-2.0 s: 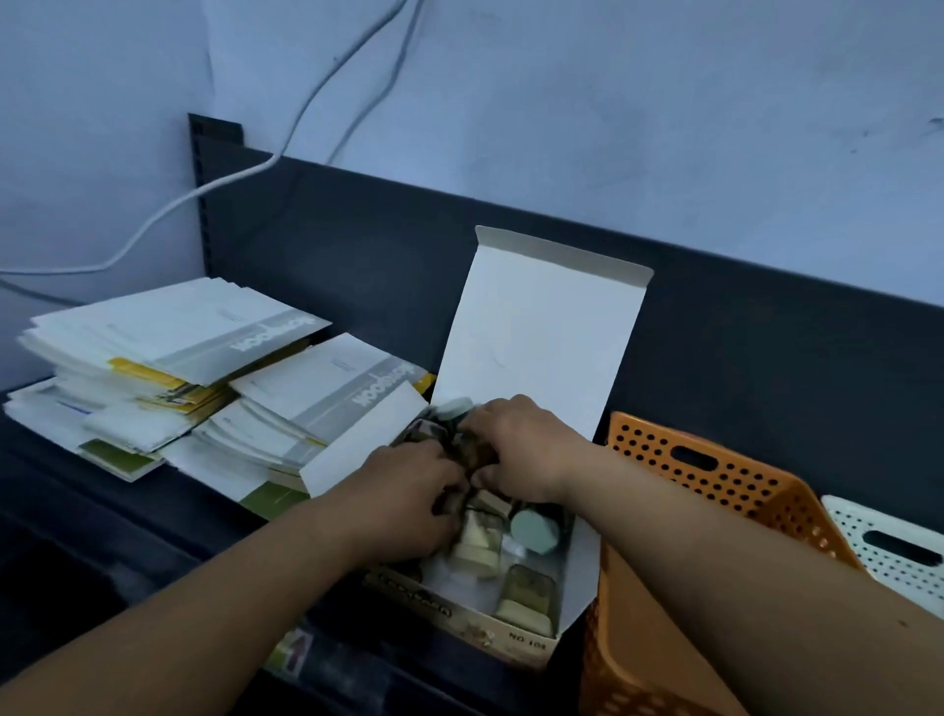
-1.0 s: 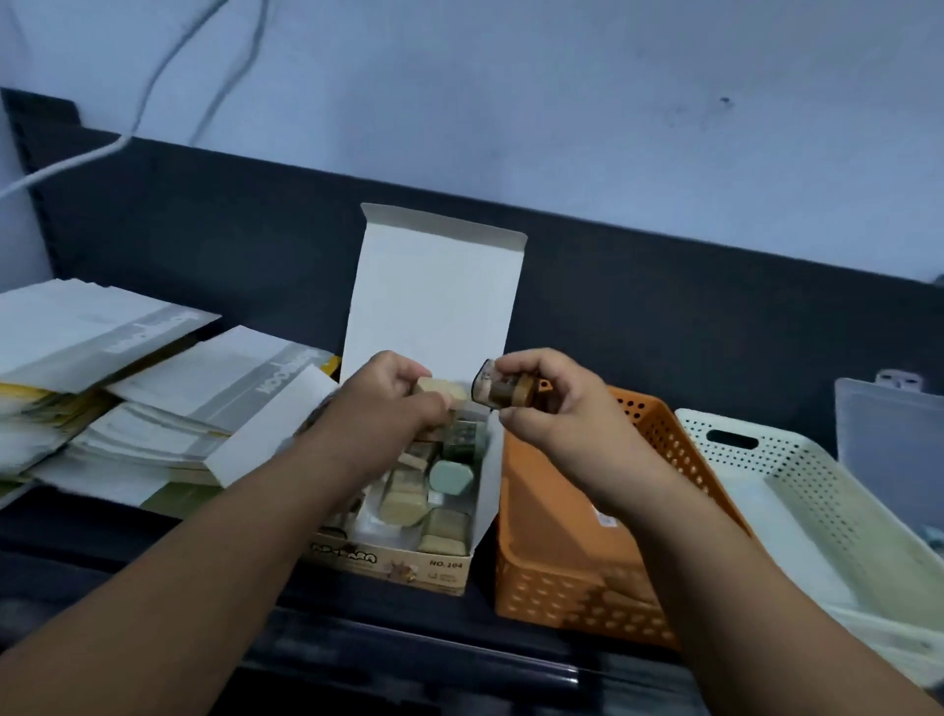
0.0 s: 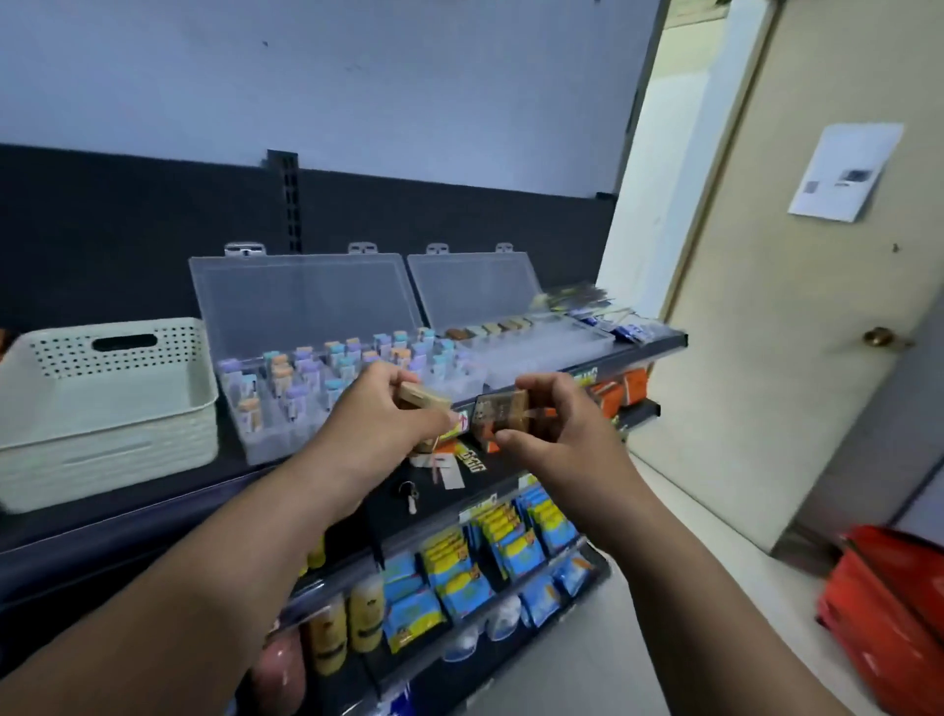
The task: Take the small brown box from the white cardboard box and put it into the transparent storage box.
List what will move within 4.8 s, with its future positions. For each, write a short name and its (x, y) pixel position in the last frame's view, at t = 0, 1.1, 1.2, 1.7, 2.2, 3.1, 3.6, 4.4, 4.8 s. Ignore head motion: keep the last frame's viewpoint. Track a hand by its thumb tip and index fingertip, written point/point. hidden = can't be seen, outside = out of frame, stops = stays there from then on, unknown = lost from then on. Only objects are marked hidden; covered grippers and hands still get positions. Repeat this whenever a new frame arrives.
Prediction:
beige-lidded small box: (423, 402) (569, 300) (563, 299) (544, 308) (546, 318) stops
dark brown small box: (501, 415) (606, 303) (597, 298) (570, 298) (566, 307) hidden hidden hidden hidden
left hand: (463, 418)/(429, 385) (578, 307)/(574, 286) (569, 307)/(566, 285) (553, 313)/(545, 301) (556, 321)/(544, 313) (468, 345)/(420, 295) (286, 462)/(134, 398) outside outside
right hand: (493, 432)/(509, 380) (608, 309)/(609, 285) (597, 304)/(596, 282) (564, 312)/(557, 299) (561, 323)/(545, 309) (478, 343)/(449, 299) (305, 430)/(243, 358) outside outside

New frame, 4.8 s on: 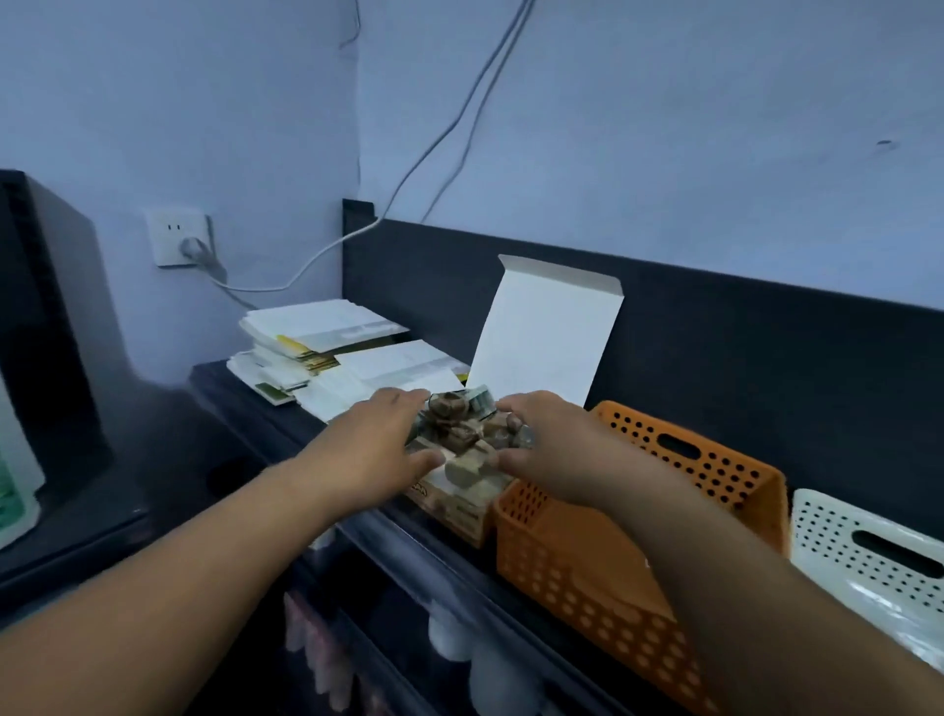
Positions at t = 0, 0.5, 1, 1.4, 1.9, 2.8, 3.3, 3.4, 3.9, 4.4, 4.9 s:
tan-lidded small box: hidden hidden hidden (435, 436) (436, 417) outside hidden hidden hidden hidden hidden
beige-lidded small box: hidden hidden hidden hidden (493, 413) outside hidden hidden hidden hidden hidden
left hand: (449, 450)/(434, 383) (438, 451)/(435, 427) (432, 450)/(434, 430) (431, 450)/(442, 432) (436, 433)/(444, 412) outside unknown
right hand: (487, 451)/(492, 405) (444, 463)/(459, 428) (464, 454)/(459, 445) (457, 480)/(457, 442) (492, 422)/(489, 398) outside unknown

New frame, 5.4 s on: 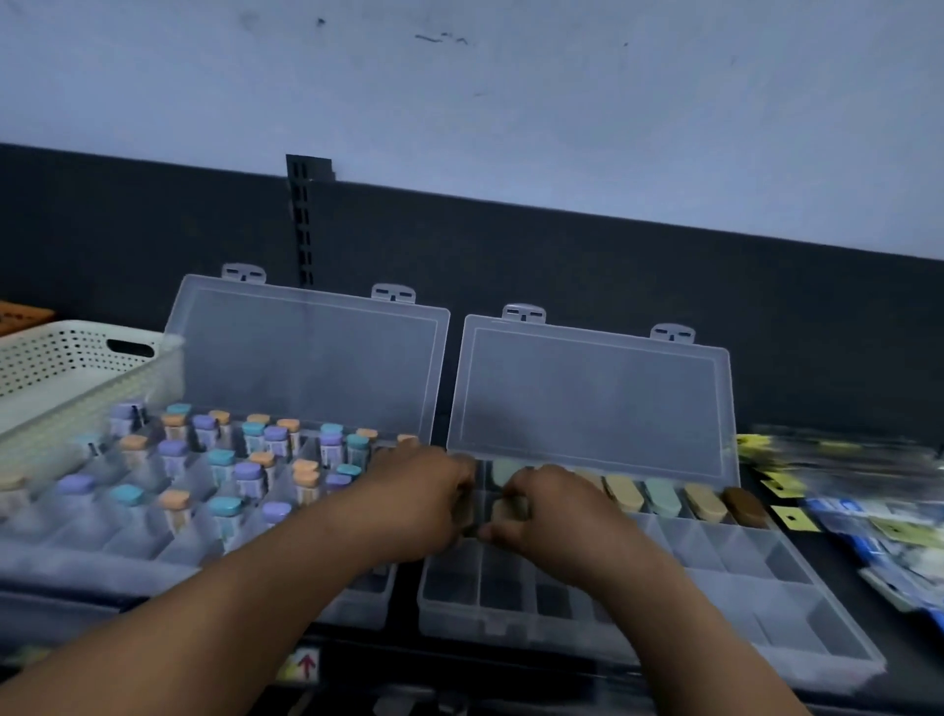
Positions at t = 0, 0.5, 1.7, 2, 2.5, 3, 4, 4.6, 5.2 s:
left hand: (463, 523)/(468, 507) (342, 458)/(317, 362) outside outside outside outside outside outside unknown
right hand: (472, 525)/(502, 510) (350, 481)/(378, 390) outside outside outside outside outside outside outside

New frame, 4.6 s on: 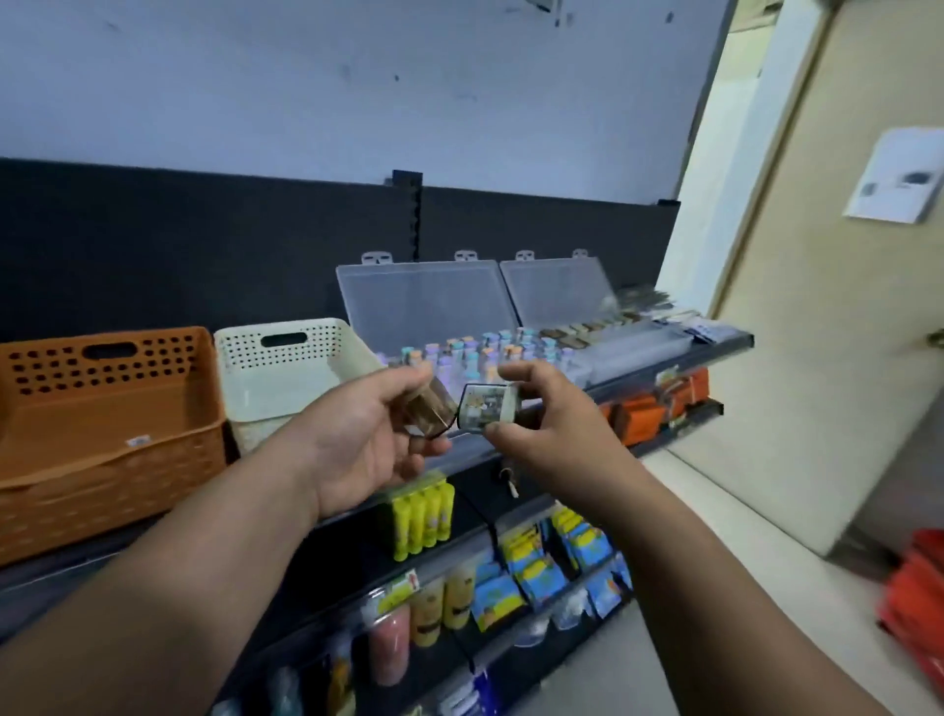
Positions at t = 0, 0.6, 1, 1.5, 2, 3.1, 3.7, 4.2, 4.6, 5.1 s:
tan-lidded small box: (428, 407) (639, 404) (638, 328) (620, 304) (610, 319) hidden hidden hidden hidden hidden
green-lidded small box: (488, 407) (674, 412) (665, 340) (650, 310) (622, 322) hidden hidden hidden hidden hidden
left hand: (432, 372)/(447, 392) (665, 366)/(641, 384) (646, 337)/(635, 320) (631, 311)/(623, 290) (623, 327)/(612, 318) (603, 311)/(567, 276) (480, 367)/(418, 315) (261, 470)/(94, 402) outside outside
right hand: (487, 422)/(491, 368) (670, 419)/(681, 386) (666, 351)/(670, 322) (653, 315)/(654, 292) (624, 328)/(613, 313) (595, 316)/(578, 287) (481, 369)/(450, 318) (265, 464)/(203, 376) outside outside

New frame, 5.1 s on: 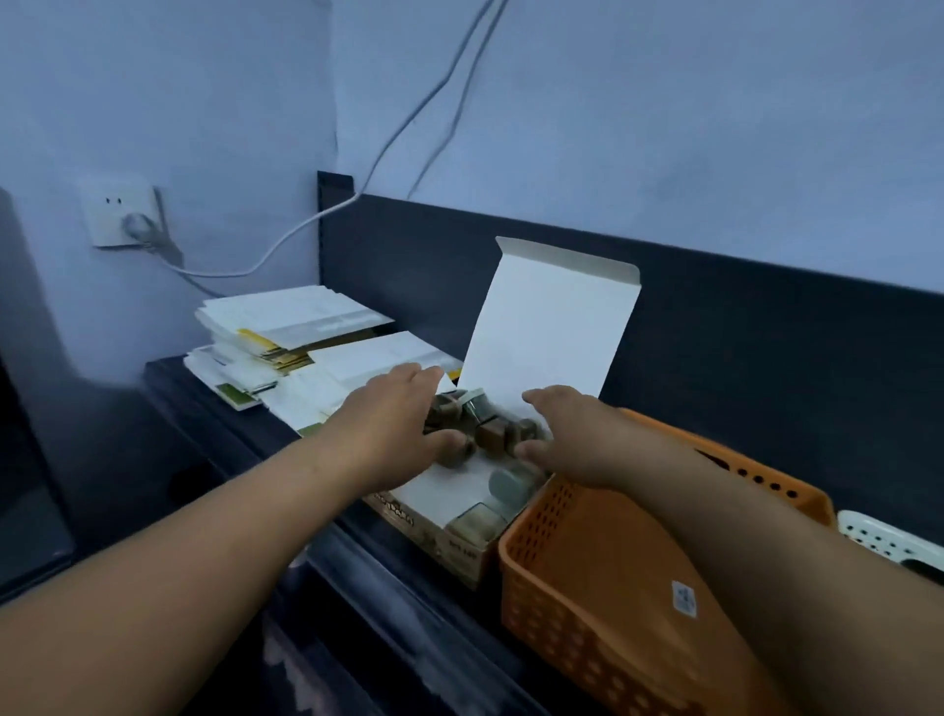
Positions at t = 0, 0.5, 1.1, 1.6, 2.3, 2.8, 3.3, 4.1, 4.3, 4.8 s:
tan-lidded small box: hidden hidden (453, 396) (438, 394) (603, 427) hidden hidden hidden hidden hidden
beige-lidded small box: hidden hidden (470, 407) (466, 388) (607, 431) hidden hidden hidden hidden hidden
left hand: (466, 433)/(445, 357) (458, 419)/(463, 391) (458, 384)/(465, 381) (431, 373)/(454, 369) (629, 428)/(641, 410) unknown
right hand: (511, 444)/(520, 384) (497, 448)/(499, 427) (493, 445)/(492, 428) (514, 427)/(507, 407) (652, 473)/(694, 439) unknown

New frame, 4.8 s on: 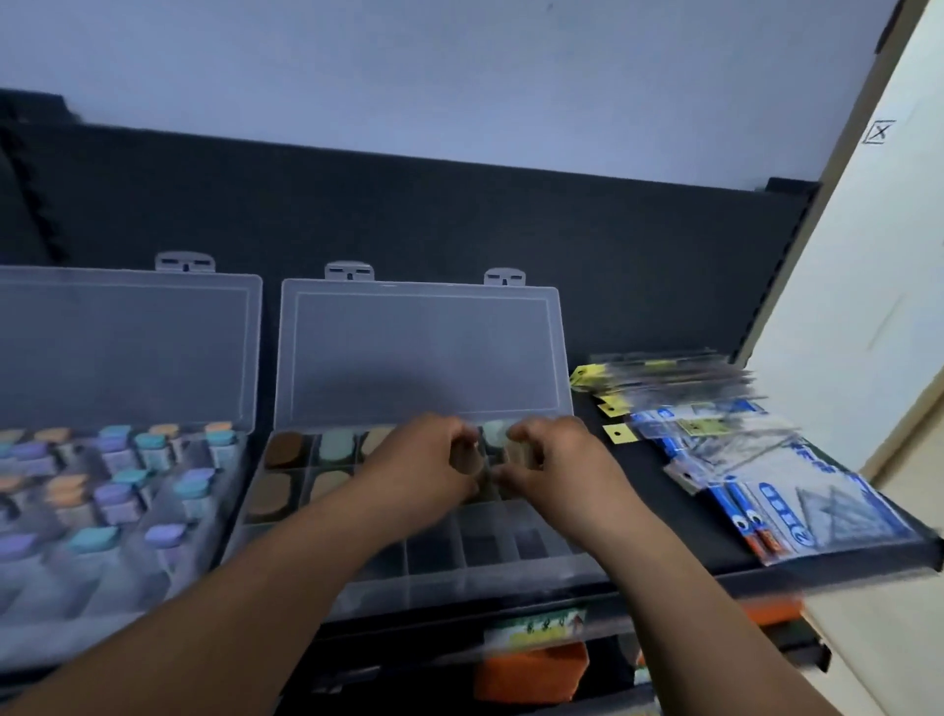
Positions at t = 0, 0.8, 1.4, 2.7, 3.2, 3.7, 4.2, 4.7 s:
tan-lidded small box: (466, 459) (470, 483) (470, 483) hidden hidden hidden hidden hidden
beige-lidded small box: (515, 461) (471, 498) (425, 536) hidden hidden hidden hidden hidden
left hand: (479, 481)/(488, 447) (434, 462)/(422, 402) outside unknown
right hand: (487, 468)/(505, 428) (465, 441)/(464, 411) outside/(11, 412) unknown

